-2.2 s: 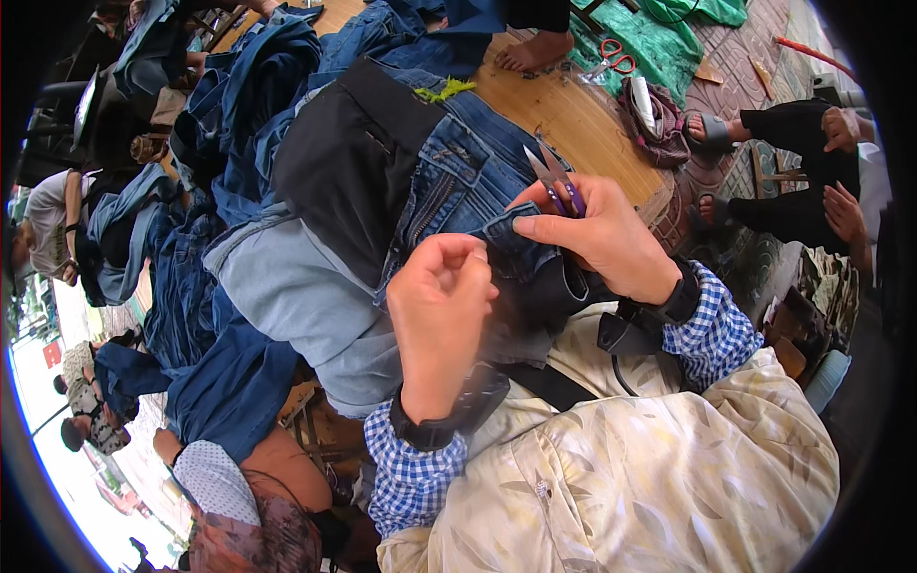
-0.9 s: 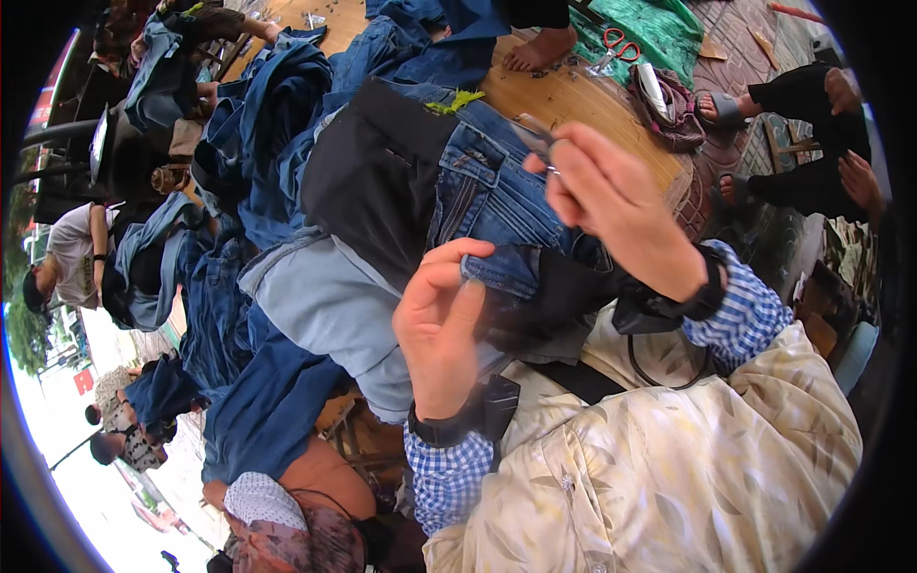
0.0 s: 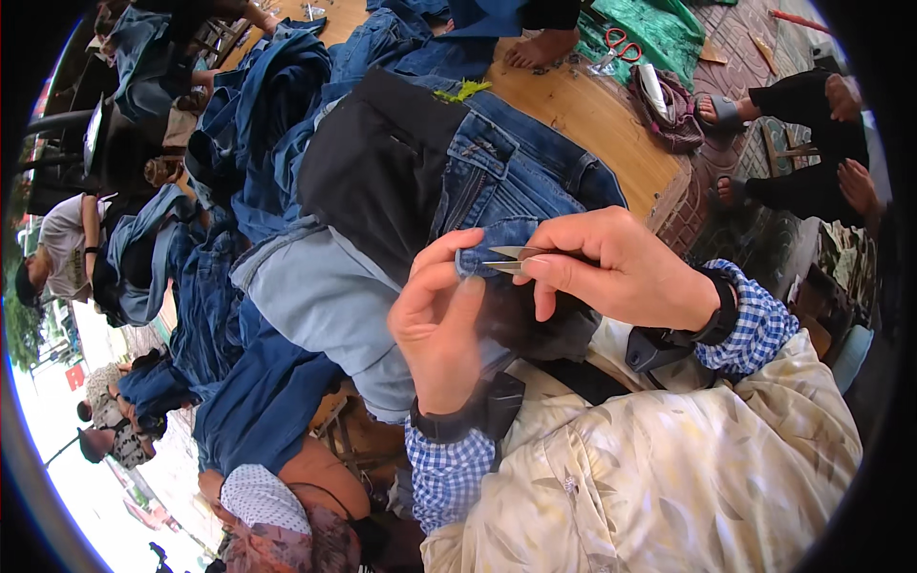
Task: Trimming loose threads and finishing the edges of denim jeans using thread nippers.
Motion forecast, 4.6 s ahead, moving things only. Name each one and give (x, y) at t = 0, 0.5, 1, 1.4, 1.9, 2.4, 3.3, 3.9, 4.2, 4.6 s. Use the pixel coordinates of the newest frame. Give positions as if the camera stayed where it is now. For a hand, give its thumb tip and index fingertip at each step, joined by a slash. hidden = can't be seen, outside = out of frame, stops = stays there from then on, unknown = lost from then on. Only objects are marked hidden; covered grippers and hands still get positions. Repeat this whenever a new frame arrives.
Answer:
purple-handled thread nippers: (533, 258) (527, 258) (535, 223) (515, 247) (614, 117) (567, 111) (552, 178) (540, 184) (551, 171) (551, 175)
blue jeans with black waistband lining and green tie: (444, 222) (441, 222) (441, 223) (439, 225) (448, 213) (451, 201) (440, 207) (438, 214) stops
left hand: (476, 277)/(473, 266) (480, 279)/(482, 273) (481, 276)/(481, 272) (485, 271)/(486, 270) (494, 281)/(491, 280) (525, 255)/(532, 224) (457, 240)/(453, 242) (488, 246)/(493, 233) (487, 245)/(468, 230) (495, 255)/(489, 233)
right hand: (534, 271)/(541, 289) (528, 270)/(536, 291) (523, 248)/(520, 242) (494, 264)/(493, 242) (593, 112)/(597, 106) (537, 144)/(531, 133) (530, 215)/(529, 211) (519, 214)/(507, 210) (522, 204)/(511, 199) (521, 211)/(513, 209)

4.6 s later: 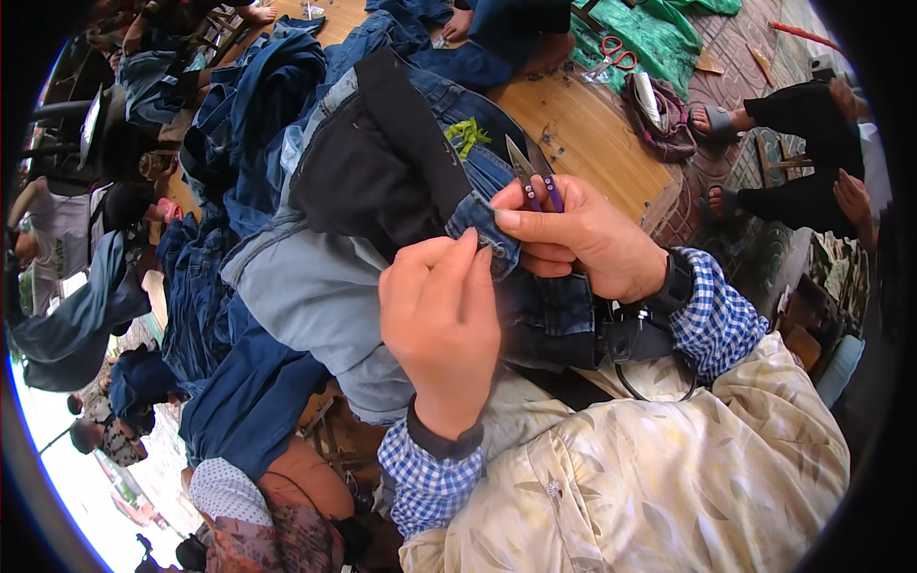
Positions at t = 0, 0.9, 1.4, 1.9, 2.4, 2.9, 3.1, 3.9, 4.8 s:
purple-handled thread nippers: (534, 183) (517, 187) (544, 172) (509, 210) (511, 213) (533, 222) (535, 224) (517, 229) (531, 230)
left hand: (477, 261)/(471, 239) (479, 273)/(485, 217) (481, 279)/(465, 263) (492, 270)/(473, 259) (495, 265)/(474, 258) (489, 262)/(471, 258) (488, 262)/(473, 256) (492, 261)/(474, 256) (491, 261)/(477, 248)
right hand: (503, 218)/(496, 216) (500, 222)/(502, 222) (534, 196)/(520, 200) (485, 236)/(488, 222) (483, 247)/(490, 230) (527, 223)/(533, 220) (527, 246)/(536, 229) (507, 240)/(529, 226) (533, 235)/(542, 229)

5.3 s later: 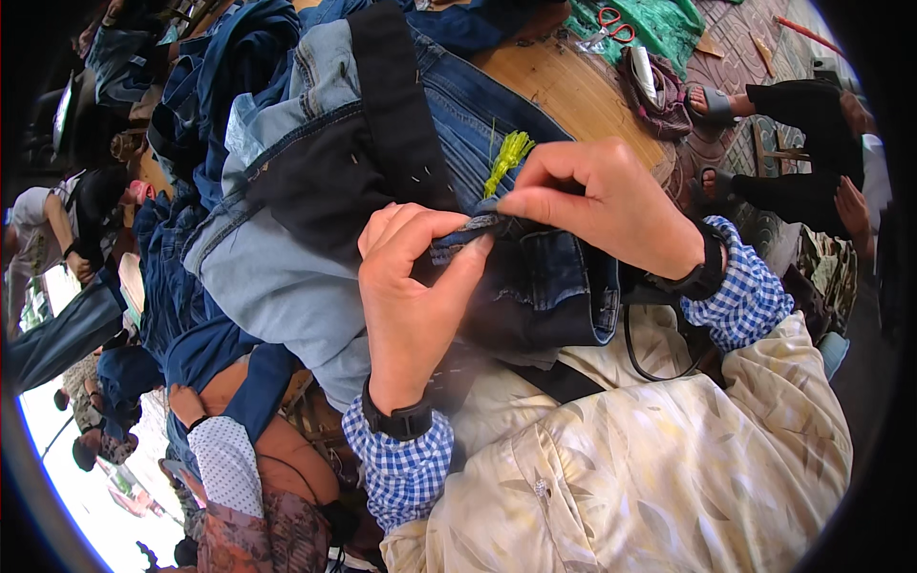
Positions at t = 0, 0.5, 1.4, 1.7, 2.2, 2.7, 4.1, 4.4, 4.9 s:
purple-handled thread nippers: (519, 205) (521, 174) (506, 193) (518, 197) (537, 177) (531, 222) (520, 206) (522, 225) (519, 223)
left hand: (478, 246)/(461, 234) (480, 257)/(455, 231) (472, 268)/(451, 250) (471, 252)/(459, 231) (476, 253)/(465, 233) (477, 254)/(462, 235) (479, 250)/(464, 231) stops
right hand: (512, 202)/(526, 196) (497, 203)/(502, 200) (498, 250)/(471, 234) (502, 252)/(491, 217) (530, 191)/(516, 171) (522, 242)/(544, 222) (516, 224)/(527, 207) (519, 247)/(535, 219) (518, 242)/(533, 218)

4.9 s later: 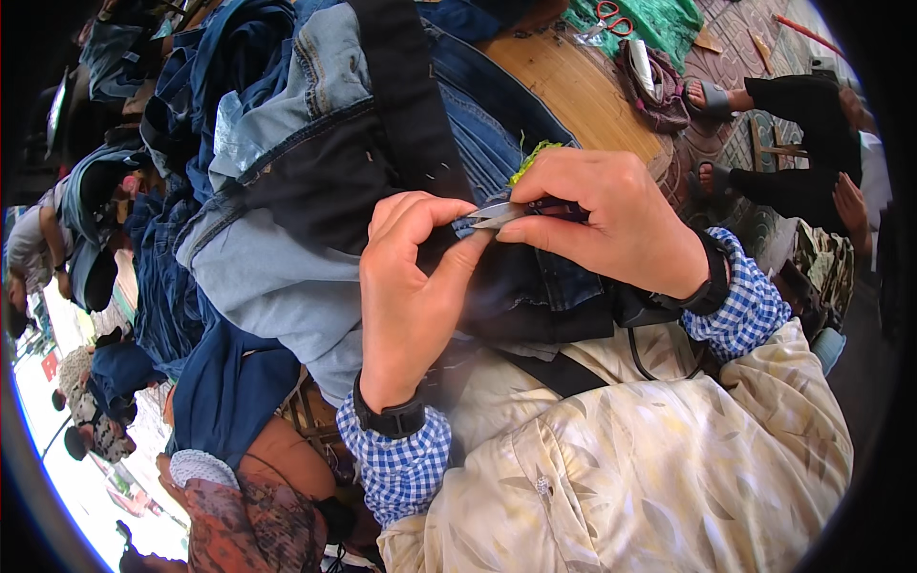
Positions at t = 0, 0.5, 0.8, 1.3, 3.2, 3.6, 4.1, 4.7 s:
purple-handled thread nippers: (521, 211) (516, 211) (514, 211) (524, 186) (569, 181) (584, 201) (580, 206) (548, 200)
blue jeans with black waistband lining and green tie: (401, 176) (403, 176) (405, 176) (405, 174) (413, 186) (414, 177) (424, 174) (416, 191)
left hand: (478, 238)/(464, 214) (474, 233)/(461, 212) (473, 232)/(460, 212) (470, 234)/(457, 214) (432, 226)/(388, 136) (485, 270)/(469, 228) (484, 261)/(479, 218) (481, 289)/(487, 274)
right hand: (520, 230)/(535, 205) (514, 231)/(527, 204) (513, 227)/(525, 203) (518, 194)/(533, 192) (536, 222)/(544, 204) (552, 247)/(560, 220) (549, 237)/(543, 221) (518, 254)/(514, 237)

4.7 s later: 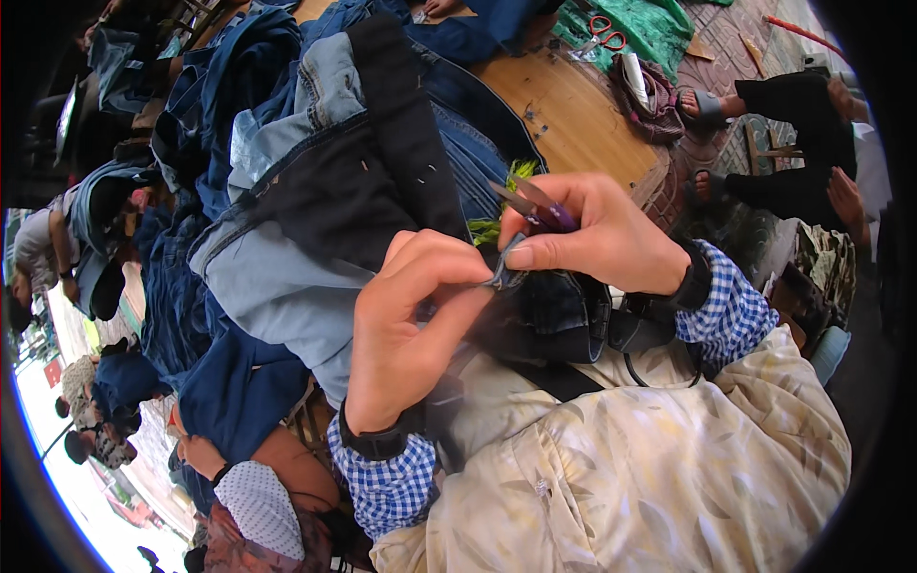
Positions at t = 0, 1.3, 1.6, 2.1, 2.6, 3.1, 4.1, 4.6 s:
purple-handled thread nippers: (536, 209) (513, 234) (512, 233) (507, 230) (542, 176) (577, 253) (576, 265) (529, 192)
blue jeans with black waistband lining and green tie: (415, 203) (417, 193) (417, 195) (415, 195) (415, 192) (417, 198) (419, 182) (406, 204)
left hand: (477, 294)/(481, 278) (470, 260)/(467, 238) (469, 260)/(466, 238) (463, 260)/(463, 237) (492, 265)/(489, 233) (470, 268)/(457, 232) (470, 255)/(491, 217) (458, 273)/(459, 249)
right hand: (509, 259)/(506, 245) (505, 255)/(513, 229) (500, 252)/(509, 227) (494, 247)/(508, 226) (509, 206)/(509, 189) (543, 265)/(536, 235) (545, 270)/(528, 256) (498, 237)/(499, 236)

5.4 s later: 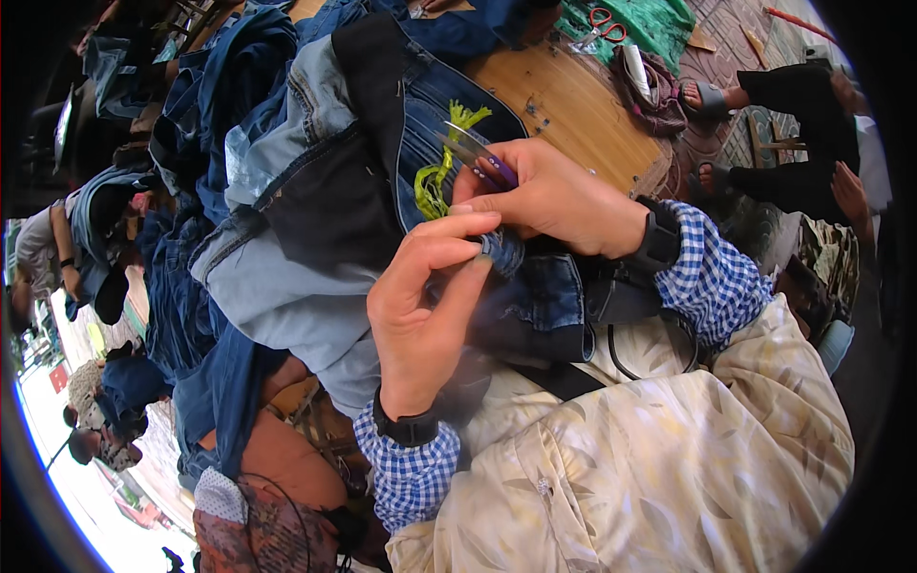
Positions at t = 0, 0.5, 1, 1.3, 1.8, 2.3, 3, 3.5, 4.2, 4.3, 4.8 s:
purple-handled thread nippers: (484, 163) (529, 191) (512, 231) (508, 232) (530, 166) (531, 232) (524, 233) (546, 153) (543, 150) (563, 148) (578, 165)
blue jeans with black waistband lining and green tie: (410, 203) (410, 202) (408, 202) (406, 204) (403, 204) (406, 198) (409, 196) (415, 195) (405, 176) (419, 199) (422, 231)
left hand: (481, 263)/(479, 252) (469, 254)/(466, 242) (461, 253)/(459, 241) (460, 252)/(457, 238) (432, 227)/(436, 217) (440, 222)/(436, 224) (439, 218)/(437, 220) (431, 212)/(435, 216) (444, 222)/(434, 178) (443, 250)/(436, 229) (515, 350)/(482, 370)
right hand: (459, 213)/(467, 208) (536, 200)/(521, 193) (505, 249)/(510, 231) (505, 247)/(506, 233) (534, 161)/(518, 189) (520, 257)/(538, 224) (517, 255)/(535, 228) (543, 166)/(542, 176) (512, 183)/(520, 177) (520, 174)/(534, 173) (544, 180)/(557, 185)

